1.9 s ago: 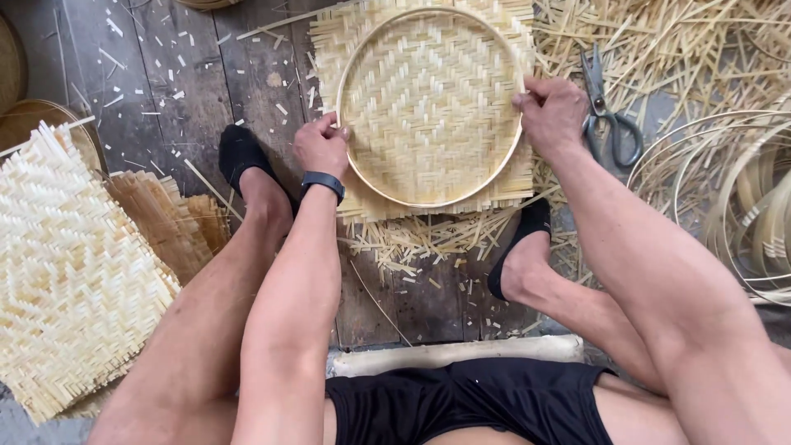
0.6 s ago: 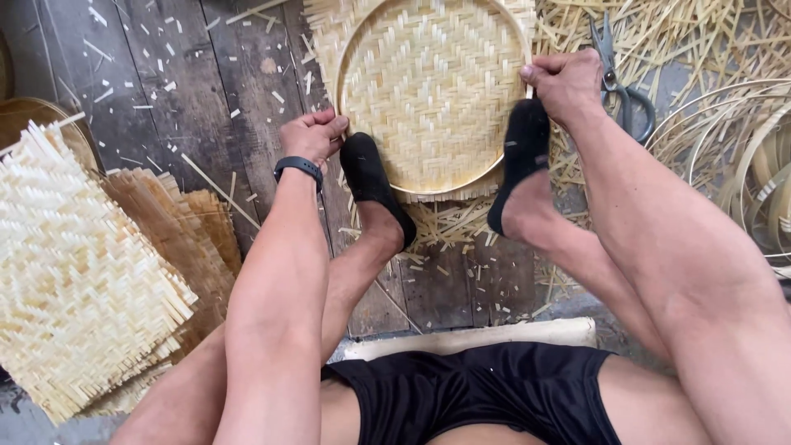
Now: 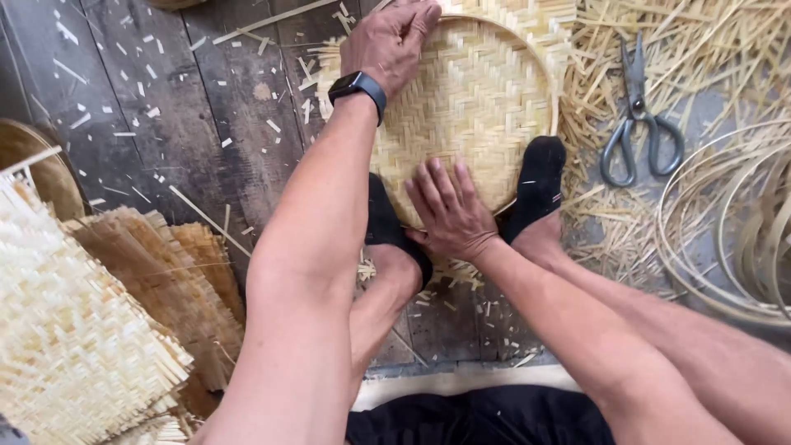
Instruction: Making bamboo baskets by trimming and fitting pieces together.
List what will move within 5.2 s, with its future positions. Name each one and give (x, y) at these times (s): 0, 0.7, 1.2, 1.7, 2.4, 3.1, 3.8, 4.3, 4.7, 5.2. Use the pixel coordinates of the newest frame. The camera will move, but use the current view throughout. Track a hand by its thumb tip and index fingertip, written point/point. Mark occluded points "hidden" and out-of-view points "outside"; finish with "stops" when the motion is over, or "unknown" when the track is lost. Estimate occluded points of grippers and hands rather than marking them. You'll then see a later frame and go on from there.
woven bamboo mat (basket body): (455, 121) (448, 123) (436, 123) (432, 128) (419, 152) (455, 148) (444, 141) (445, 143) (446, 147) (442, 155)
bamboo rim hoop: (457, 120) (451, 125) (436, 124) (432, 129) (419, 153) (455, 149) (441, 146) (442, 148) (444, 148) (442, 155)
large metal scissors: (638, 114) (638, 114) (638, 114) (638, 114) (638, 114) (638, 114) (580, 169) (547, 127) (558, 121) (549, 123)
left hand: (436, 4)/(430, 0) (428, 4)/(415, 39) (368, 24)/(352, 54) (273, 77)/(288, 70) (297, 141)/(319, 146) (330, 110)/(349, 116) (494, 155)/(456, 103) (489, 161)/(459, 99) (480, 185)/(474, 111) (470, 205)/(487, 132)
right hand: (404, 227)/(409, 172) (463, 8)/(472, 26) (499, 24)/(500, 68) (635, 16)/(623, 34) (531, 136)/(513, 141) (588, 124)/(561, 109) (558, 188)/(579, 186) (547, 143)/(568, 150) (559, 135)/(579, 141) (552, 133)/(578, 138)

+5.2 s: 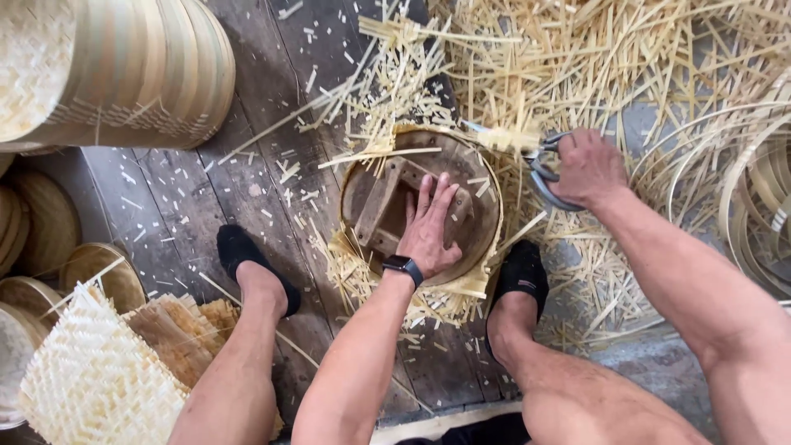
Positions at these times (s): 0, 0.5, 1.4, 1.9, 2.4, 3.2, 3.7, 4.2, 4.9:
large metal scissors: (531, 153) (506, 154) (488, 147) (485, 146) (474, 145) (501, 151) (487, 152) (494, 160) (499, 159)
left hand: (456, 248)/(453, 182) (449, 254)/(460, 191) (470, 234)/(420, 185) (459, 256)/(429, 194) (435, 274)/(433, 210) (454, 236)/(412, 179) (442, 254)/(430, 193) (469, 194)/(401, 185) (470, 199)/(403, 182)
right hand: (541, 160)/(574, 158) (519, 173)/(552, 144) (503, 160)/(531, 133) (493, 157)/(528, 132) (510, 152)/(522, 130) (518, 155)/(543, 150) (498, 162)/(523, 138) (506, 187)/(535, 151) (517, 172)/(538, 154)

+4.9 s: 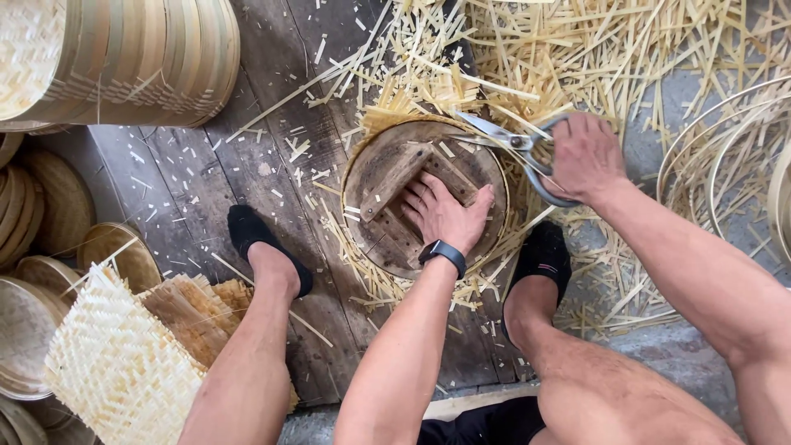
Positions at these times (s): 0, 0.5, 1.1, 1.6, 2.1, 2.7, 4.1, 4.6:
bamboo rim hoop: (424, 199) (427, 200) (429, 199) (429, 206) (427, 208) (427, 213) (429, 218) (443, 216)
round wooden mold stool: (424, 199) (427, 200) (429, 199) (429, 206) (427, 208) (427, 213) (429, 218) (442, 219)
large metal scissors: (520, 143) (505, 135) (498, 127) (518, 134) (507, 135) (490, 129) (518, 87) (590, 126)
left hand: (489, 187)/(418, 170) (492, 216)/(431, 172) (482, 238)/(440, 179) (456, 269)/(449, 202) (430, 284)/(450, 215) (414, 278)/(450, 229) (444, 277)/(451, 241) (453, 133)/(451, 122)
right hand: (539, 158)/(563, 137) (521, 150)/(552, 124) (527, 134)/(547, 113) (545, 136)/(551, 116) (543, 137)/(542, 120) (527, 138)/(540, 135) (483, 106)/(518, 107) (567, 176)/(585, 158)

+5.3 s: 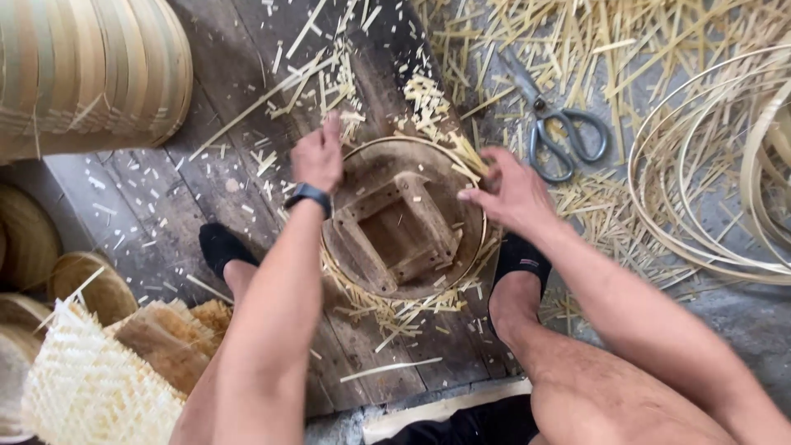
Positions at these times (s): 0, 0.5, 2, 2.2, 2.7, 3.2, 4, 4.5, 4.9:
bamboo rim hoop: (403, 219) (406, 227) (409, 196) (413, 193) (399, 215) (413, 222) stops
round wooden mold stool: (403, 221) (407, 230) (408, 200) (413, 196) (400, 215) (414, 223) (413, 222) (411, 226) (412, 219)
large metal scissors: (543, 111) (543, 111) (543, 111) (543, 111) (561, 136) (497, 174) (465, 146) (475, 130) (514, 101)
left hand: (333, 113)/(334, 153) (327, 212)/(324, 213) (360, 277)/(355, 265) (363, 276)/(359, 265) (382, 241)/(323, 232) (398, 211)/(353, 140) (398, 204)/(360, 141) (460, 177)/(414, 173) (466, 184)/(414, 163)
right hand: (465, 193)/(485, 161) (495, 206)/(506, 192) (457, 210)/(462, 193) (544, 164)/(557, 147) (573, 193)/(599, 159) (483, 203)/(506, 208) (468, 178)/(501, 182) (498, 153)/(527, 109) (541, 119)/(570, 109)

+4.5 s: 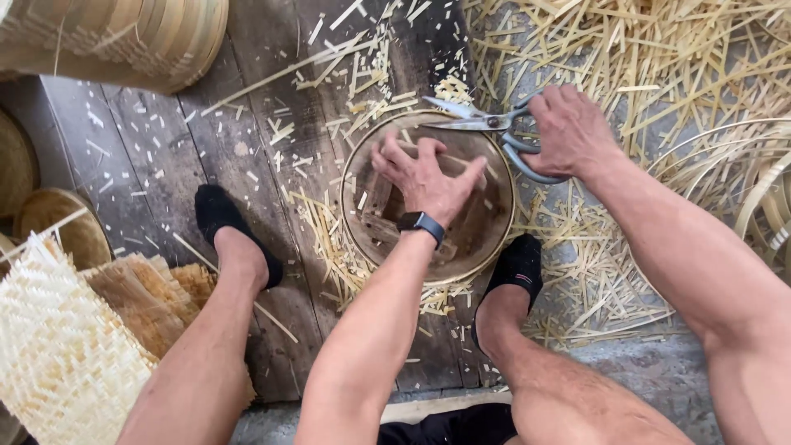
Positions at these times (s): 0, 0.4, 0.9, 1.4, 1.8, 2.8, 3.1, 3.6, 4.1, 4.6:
woven bamboo mat (basket body): hidden hidden hidden hidden hidden (401, 144) (428, 133) (399, 85) outside outside
bamboo rim hoop: (428, 197) (429, 192) (433, 187) (443, 183) (422, 192) (400, 149) (427, 138) (392, 92) outside outside
round wooden mold stool: (428, 198) (429, 192) (435, 190) (440, 184) (422, 184) (437, 250) (420, 178) stops
large metal scissors: (499, 124) (537, 106) (590, 99) stops
left hand: (480, 162)/(437, 150) (483, 171)/(438, 142) (465, 108)/(457, 104) (333, 115)/(329, 119) (336, 234)/(348, 217) (326, 222)/(327, 212) (364, 224)/(325, 206) (312, 201)/(336, 177) outside (11, 17)/outside
right hand: (513, 151)/(547, 116) (556, 129)/(583, 126) (501, 166)/(509, 169) (432, 216)/(443, 182) (390, 227)/(401, 194) (535, 208)/(489, 201) (506, 240)/(497, 224) (503, 243)/(499, 236) (508, 244)/(505, 235) (510, 245)/(506, 236)

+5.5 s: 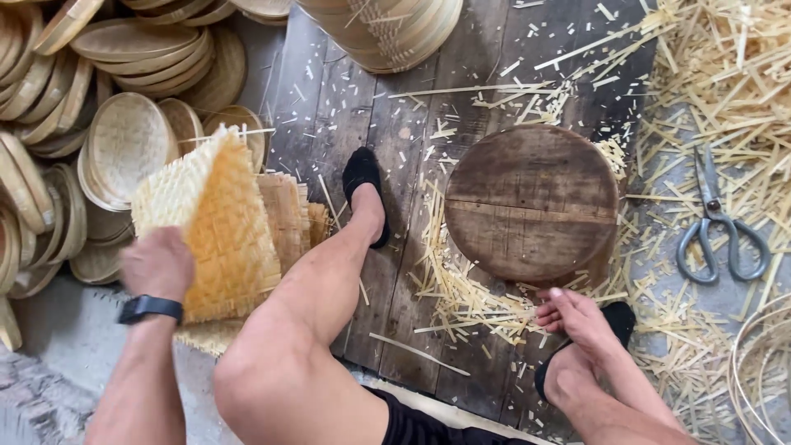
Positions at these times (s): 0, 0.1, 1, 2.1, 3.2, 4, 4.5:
square woven bamboo mat: (225, 229) (187, 244) (511, 197) (522, 186) (513, 203) stops
bamboo rim hoop: hidden hidden hidden hidden outside (550, 189) (550, 213)
left hand: (255, 212)/(255, 227) (348, 182)/(344, 192) (438, 217)/(411, 213) (453, 201)/(445, 204) (463, 175)/(437, 160) (406, 160)/(433, 172) (422, 177)/(424, 207)
right hand: (552, 289)/(537, 297) (552, 285)/(537, 294) (614, 269)/(618, 266) (512, 252)/(526, 216) outside (753, 159)/(720, 157) (721, 168)/(690, 193)

